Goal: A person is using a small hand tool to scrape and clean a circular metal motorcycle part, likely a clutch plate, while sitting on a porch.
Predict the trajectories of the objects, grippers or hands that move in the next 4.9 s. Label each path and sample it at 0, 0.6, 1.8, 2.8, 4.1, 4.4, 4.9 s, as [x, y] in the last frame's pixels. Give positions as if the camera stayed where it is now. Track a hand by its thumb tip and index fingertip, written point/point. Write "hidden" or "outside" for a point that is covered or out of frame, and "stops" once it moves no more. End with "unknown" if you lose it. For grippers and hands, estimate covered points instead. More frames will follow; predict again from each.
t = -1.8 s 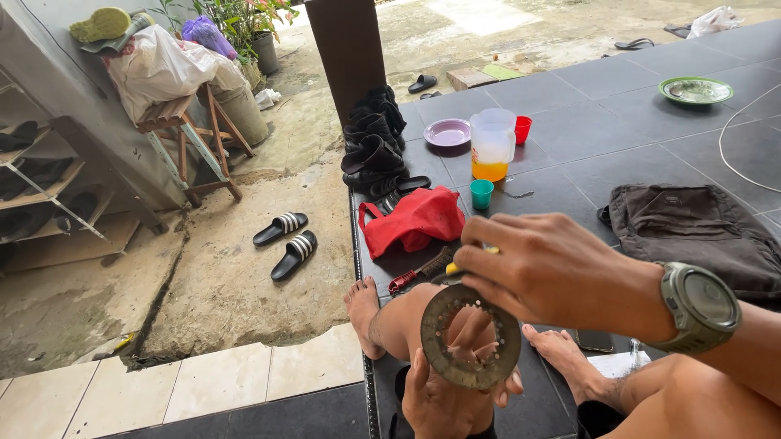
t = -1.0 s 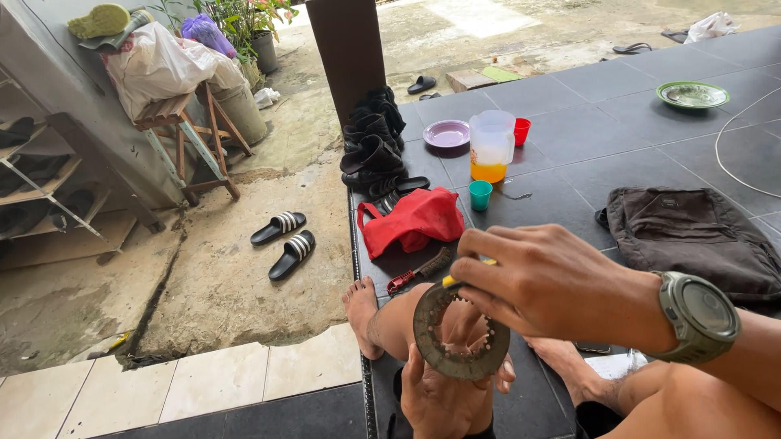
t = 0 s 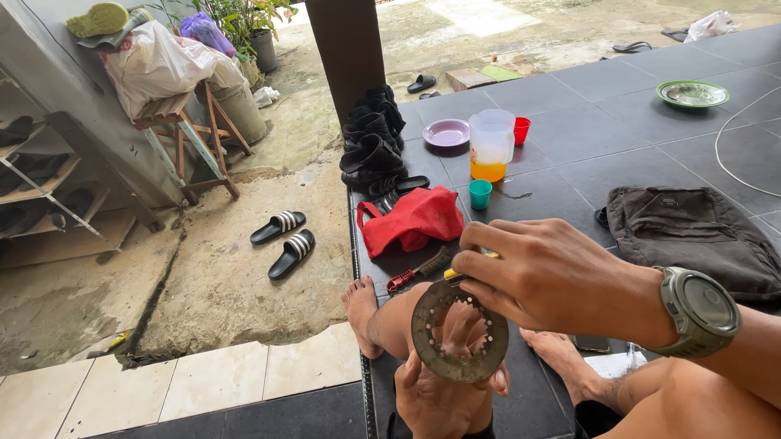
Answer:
left hand: [413, 351]/[463, 304] [415, 354]/[484, 316] [416, 350]/[444, 321] [410, 343]/[455, 303] [414, 347]/[462, 304] [414, 345]/[474, 306] [415, 349]/[480, 301]
right hand: [463, 288]/[463, 272] [463, 284]/[465, 270] [465, 288]/[465, 276] [462, 286]/[466, 274] [459, 299]/[465, 287] [467, 296]/[465, 289] [462, 287]/[466, 275]

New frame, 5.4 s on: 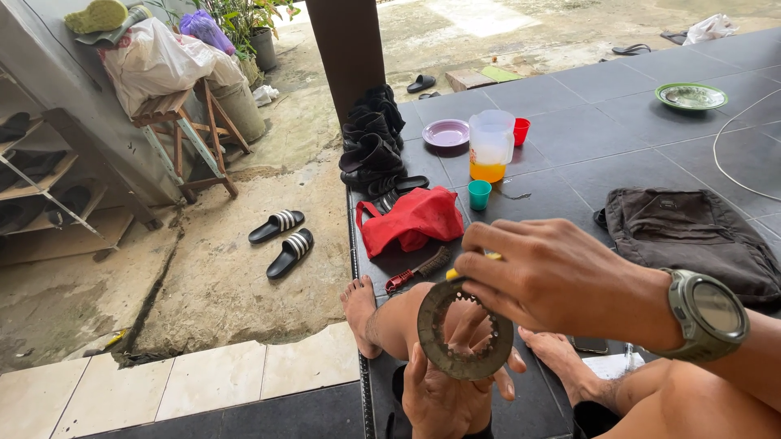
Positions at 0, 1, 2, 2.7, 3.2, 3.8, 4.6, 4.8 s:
small yellow-handled scraper: [469, 267] [471, 263] [469, 270] [464, 280] [467, 264] [465, 264] [460, 286] [464, 271]
right hand: [464, 288]/[465, 275] [464, 282]/[472, 273] [464, 286]/[470, 279] [462, 303]/[466, 289] [462, 283]/[466, 271] [460, 287]/[464, 275] [465, 309]/[461, 294] [458, 290]/[459, 276]

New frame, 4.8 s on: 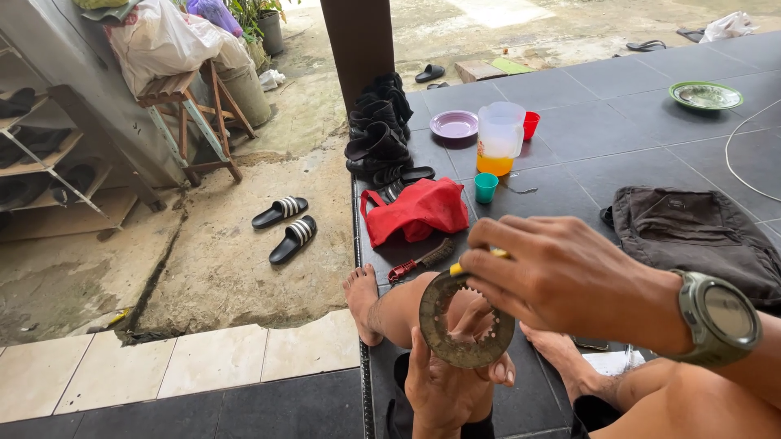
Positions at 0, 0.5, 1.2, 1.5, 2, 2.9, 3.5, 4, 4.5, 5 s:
small yellow-handled scraper: [473, 262] [471, 263] [470, 273] [472, 266] [473, 260] [476, 257] [475, 265] [473, 272] [471, 278] [464, 295]
left hand: [412, 332]/[492, 302] [412, 332]/[494, 303] [414, 333]/[492, 300] [414, 333]/[495, 301] [419, 335]/[493, 299] [429, 336]/[489, 295] [430, 337]/[495, 292] [429, 336]/[497, 293] [423, 337]/[496, 299] [421, 338]/[502, 319]
right hand: [467, 281]/[469, 267] [466, 282]/[466, 267] [471, 296]/[466, 278] [466, 284]/[473, 272] [468, 280]/[475, 267] [470, 274]/[482, 266] [472, 284]/[478, 274] [470, 290]/[478, 281] [470, 297]/[472, 284] [470, 316]/[466, 298]

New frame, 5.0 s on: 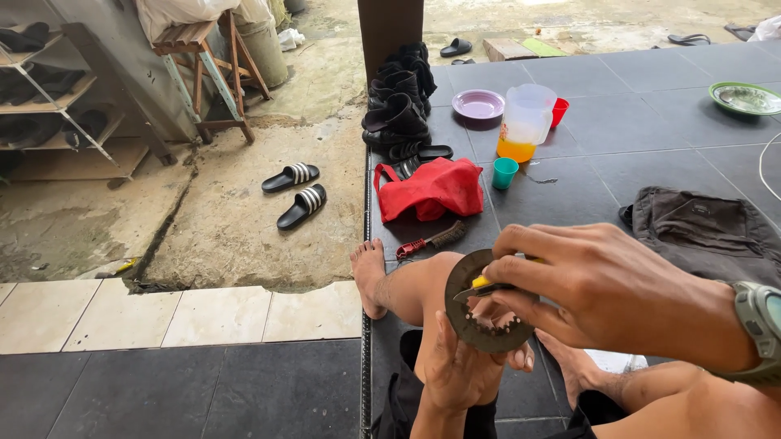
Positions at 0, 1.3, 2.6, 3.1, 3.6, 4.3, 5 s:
small yellow-handled scraper: [494, 277] [501, 256] [499, 256] [496, 261] [495, 266] [497, 256] [498, 256]
left hand: [438, 316]/[523, 305] [450, 319]/[513, 277] [461, 321]/[471, 246] [449, 309]/[469, 246] [455, 308]/[502, 257] [451, 309]/[468, 247] [448, 312]/[461, 247]
right hand: [499, 299]/[496, 281] [502, 277]/[501, 258] [498, 279]/[499, 265] [499, 280]/[497, 267] [495, 291]/[495, 273] [501, 279]/[496, 261] [500, 278]/[496, 262]

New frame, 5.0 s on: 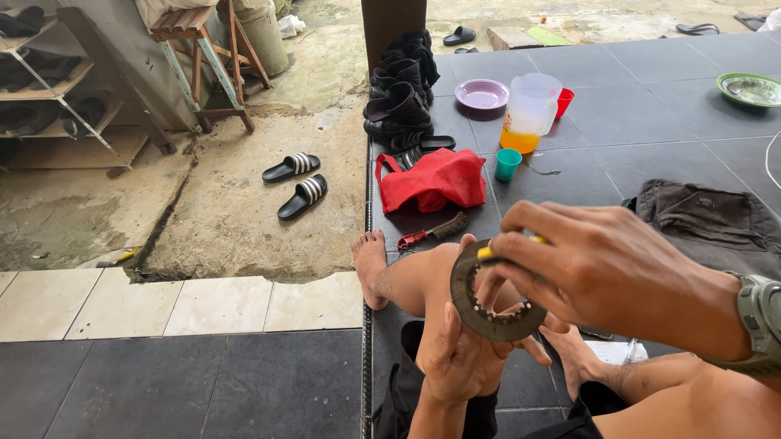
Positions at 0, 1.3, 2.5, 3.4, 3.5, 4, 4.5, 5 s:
small yellow-handled scraper: [503, 248] [507, 239] [513, 236] [513, 237] [516, 229] [513, 234] stops
right hand: [504, 270]/[500, 254] [509, 257]/[516, 250] [512, 261]/[509, 244] [513, 262]/[510, 244] [514, 255]/[513, 234] [513, 257]/[511, 239] [513, 260]/[512, 244] [513, 262]/[512, 245]

